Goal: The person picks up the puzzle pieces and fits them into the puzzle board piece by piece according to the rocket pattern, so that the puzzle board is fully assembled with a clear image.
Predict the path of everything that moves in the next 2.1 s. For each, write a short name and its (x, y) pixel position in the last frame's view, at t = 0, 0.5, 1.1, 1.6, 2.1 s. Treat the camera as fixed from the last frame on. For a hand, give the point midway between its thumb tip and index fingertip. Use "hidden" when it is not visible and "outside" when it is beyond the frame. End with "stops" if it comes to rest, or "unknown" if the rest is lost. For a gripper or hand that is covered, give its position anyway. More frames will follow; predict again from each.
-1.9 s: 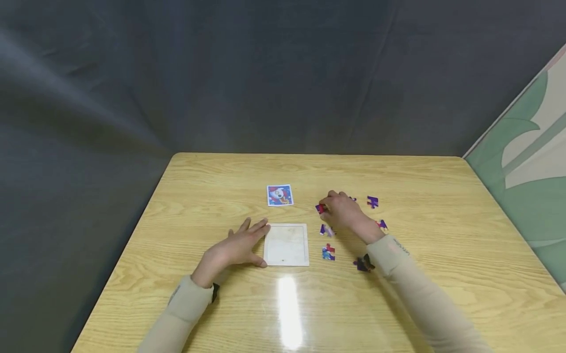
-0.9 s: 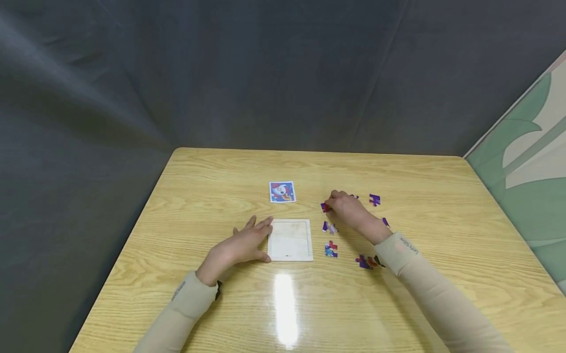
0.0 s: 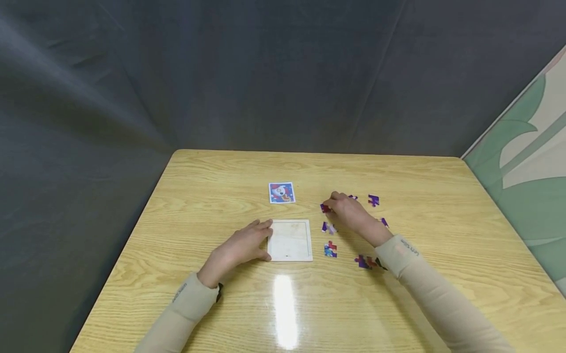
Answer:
red and purple corner puzzle piece: (325, 208) (315, 212) (290, 226) (279, 228) (277, 229)
right hand: (332, 210) (320, 216) (295, 228) (285, 233) (281, 232)

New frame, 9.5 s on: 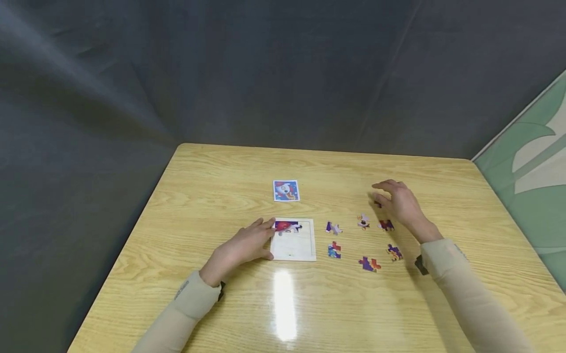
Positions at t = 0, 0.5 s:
right hand: (378, 192) (386, 201)

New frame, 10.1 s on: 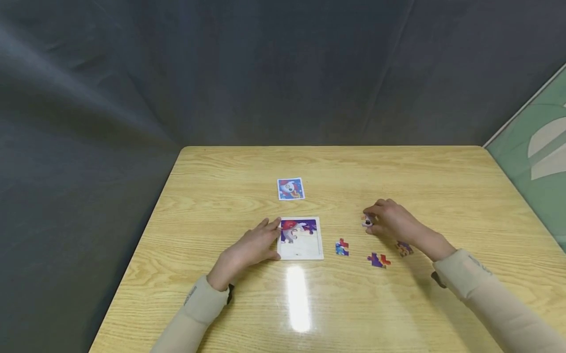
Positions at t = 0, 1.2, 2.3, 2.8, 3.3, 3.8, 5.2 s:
white cartoon face puzzle piece: (368, 221) (367, 223) (301, 233) stops
right hand: (372, 222) (372, 226) (309, 237) (305, 239) (304, 236) (380, 216) (405, 222)

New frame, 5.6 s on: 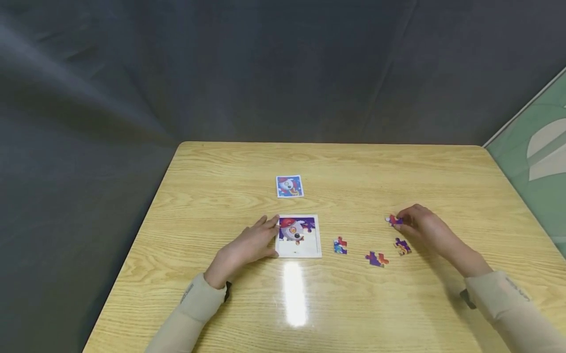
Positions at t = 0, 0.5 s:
red and purple edge puzzle piece: (395, 221) (362, 221)
right hand: (403, 224) (371, 226)

